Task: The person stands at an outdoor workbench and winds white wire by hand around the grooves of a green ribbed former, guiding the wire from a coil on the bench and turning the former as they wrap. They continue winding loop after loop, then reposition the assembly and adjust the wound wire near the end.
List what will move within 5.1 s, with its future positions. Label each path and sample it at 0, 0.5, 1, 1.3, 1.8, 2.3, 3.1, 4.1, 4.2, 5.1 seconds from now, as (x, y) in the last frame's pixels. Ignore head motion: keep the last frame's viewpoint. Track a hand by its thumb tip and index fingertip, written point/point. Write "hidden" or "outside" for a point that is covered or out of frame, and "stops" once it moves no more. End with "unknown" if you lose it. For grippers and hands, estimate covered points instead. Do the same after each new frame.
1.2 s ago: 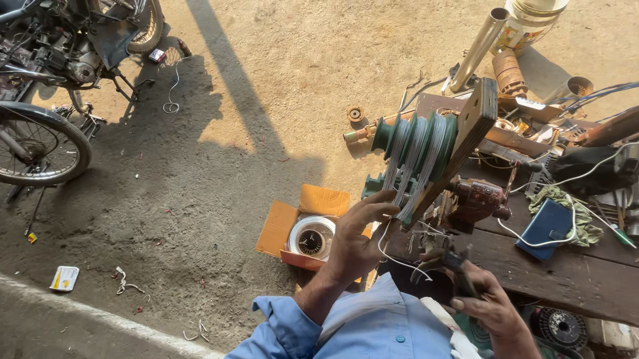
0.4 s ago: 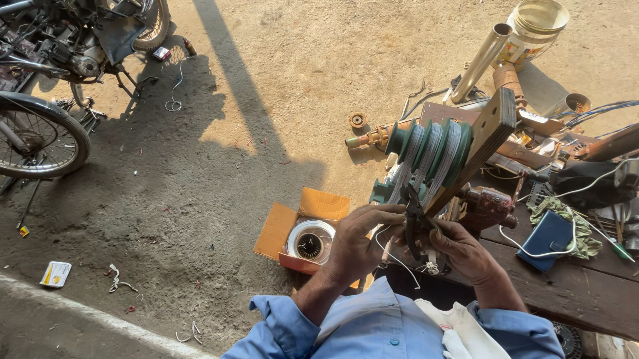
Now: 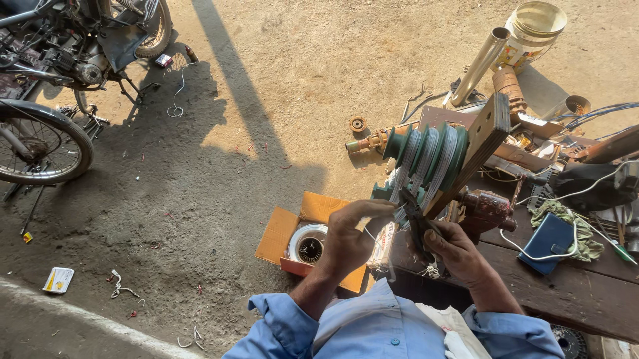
green ribbed winding former on wooden arm: (433, 165) (431, 169) (427, 171) (427, 171) (418, 168) (425, 170) (425, 170) (441, 171) (442, 169) (453, 167)
metal pliers: (417, 219) (422, 263) (485, 278) (482, 265) (488, 259) (491, 274) stops
short piece of white wire: (377, 244) (345, 241) (359, 211) (372, 197) (356, 197) hidden hidden (445, 210) (445, 209) (601, 254)
left hand: (389, 217)/(389, 209) (371, 219)/(376, 207) (392, 221)/(387, 189) (398, 202)/(403, 190) (387, 198)/(383, 184) (381, 223)/(381, 218) (369, 255)/(375, 256) (406, 178)/(425, 181) (413, 179)/(430, 184) (432, 178)/(449, 184)
right hand: (430, 237)/(412, 243) (429, 284)/(422, 278) (468, 282)/(474, 295) (465, 275)/(484, 276) (461, 278)/(471, 278) (374, 268)/(389, 231) (389, 273)/(388, 264) (448, 246)/(457, 244) (445, 244)/(456, 238) (610, 286)/(614, 288)

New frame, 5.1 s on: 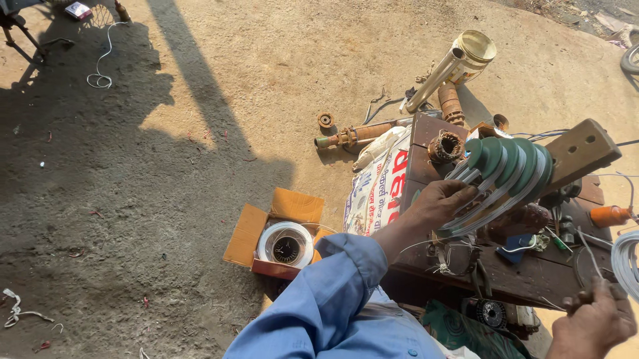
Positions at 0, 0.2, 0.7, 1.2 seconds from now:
green ribbed winding former on wooden arm: (504, 182) (498, 182) (484, 183) (488, 182)
metal pliers: (479, 272) (479, 272) (479, 272) (472, 259)
short piece of white wire: (590, 253) (507, 262) (499, 252) (500, 262)
left hand: (474, 189)/(481, 195) (463, 189)/(469, 190) (433, 183)/(435, 184) (453, 184)/(446, 171)
right hand: (598, 278)/(600, 279) (520, 272)/(521, 272) (496, 255)/(507, 254) (458, 269)/(467, 268)

